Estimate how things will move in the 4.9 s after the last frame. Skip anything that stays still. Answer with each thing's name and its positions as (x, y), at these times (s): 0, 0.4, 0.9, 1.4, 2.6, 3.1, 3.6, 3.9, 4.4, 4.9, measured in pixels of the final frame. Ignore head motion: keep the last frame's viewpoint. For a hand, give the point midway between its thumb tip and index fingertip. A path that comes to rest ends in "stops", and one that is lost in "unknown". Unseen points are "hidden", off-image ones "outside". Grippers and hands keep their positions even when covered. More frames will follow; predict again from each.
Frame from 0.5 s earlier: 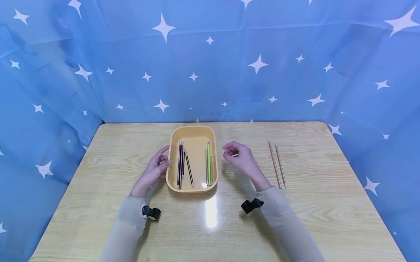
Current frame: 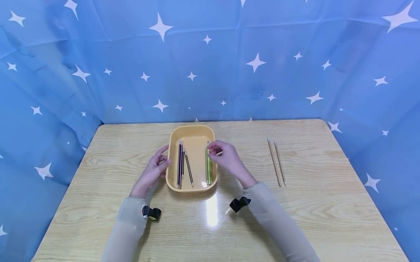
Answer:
natural wood pencil: (206, 166) (206, 166) hidden hidden (201, 166) (196, 167) (190, 164) (188, 161) (193, 155) (211, 153)
right hand: (214, 152) (206, 155) (201, 155) (199, 154) (203, 163) (201, 166) (195, 161) (191, 160) (197, 156) (216, 153)

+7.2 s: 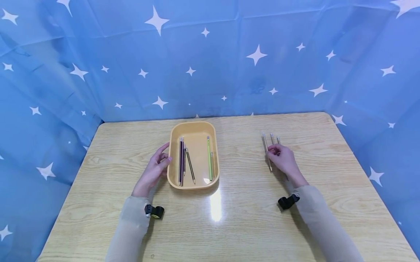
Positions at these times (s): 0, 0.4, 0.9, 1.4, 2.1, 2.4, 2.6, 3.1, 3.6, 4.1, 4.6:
right hand: (273, 151) (275, 149) (275, 150) (275, 151) (275, 150) (275, 151) (272, 151) (259, 155) (246, 153) (231, 154) (222, 150)

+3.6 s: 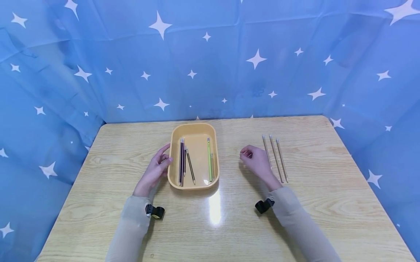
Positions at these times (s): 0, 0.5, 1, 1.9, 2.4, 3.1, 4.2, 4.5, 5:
lime green pencil: (209, 159) (209, 159) (209, 159) (209, 159) (209, 159) (206, 162) (197, 164) (194, 162) (191, 158)
right hand: (246, 154) (231, 155) (222, 151) (204, 151) (201, 149) (199, 154) (199, 158) (197, 157) (194, 153)

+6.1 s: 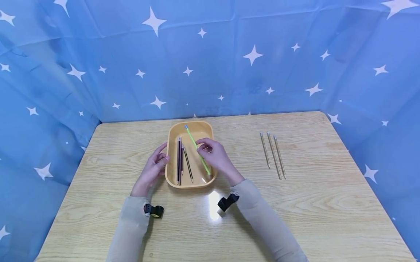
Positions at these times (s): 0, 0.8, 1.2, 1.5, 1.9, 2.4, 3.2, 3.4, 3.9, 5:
lime green pencil: (198, 150) (220, 146) (230, 146) (241, 149) (257, 152) (261, 151) stops
right hand: (201, 147) (224, 143) (235, 143) (247, 146) (261, 149) (267, 149) (268, 151) (268, 151) (267, 150) (244, 150)

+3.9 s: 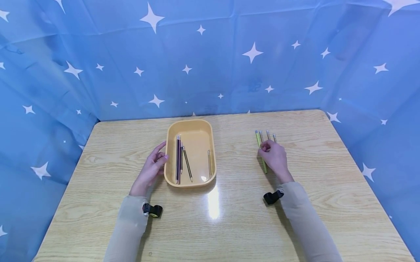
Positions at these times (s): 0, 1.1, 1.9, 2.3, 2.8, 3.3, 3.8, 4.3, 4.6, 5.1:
short natural wood pencil: (209, 164) (209, 164) (209, 164) (209, 164) (209, 164) (209, 164) (209, 164) (189, 165) stops
right hand: (266, 149) (243, 149) (234, 155) (233, 156) (231, 155) (223, 152) (195, 158) (191, 160) stops

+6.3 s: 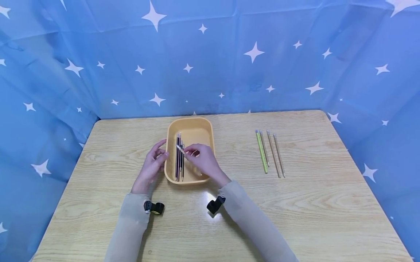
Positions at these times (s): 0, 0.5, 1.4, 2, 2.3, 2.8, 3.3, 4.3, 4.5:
short natural wood pencil: (187, 154) (212, 148) (244, 151) (251, 147) (253, 143) (252, 142) (252, 142) (252, 142) hidden
right hand: (189, 154) (214, 147) (248, 150) (256, 143) (258, 139) (259, 139) (258, 141) (251, 139) (247, 137)

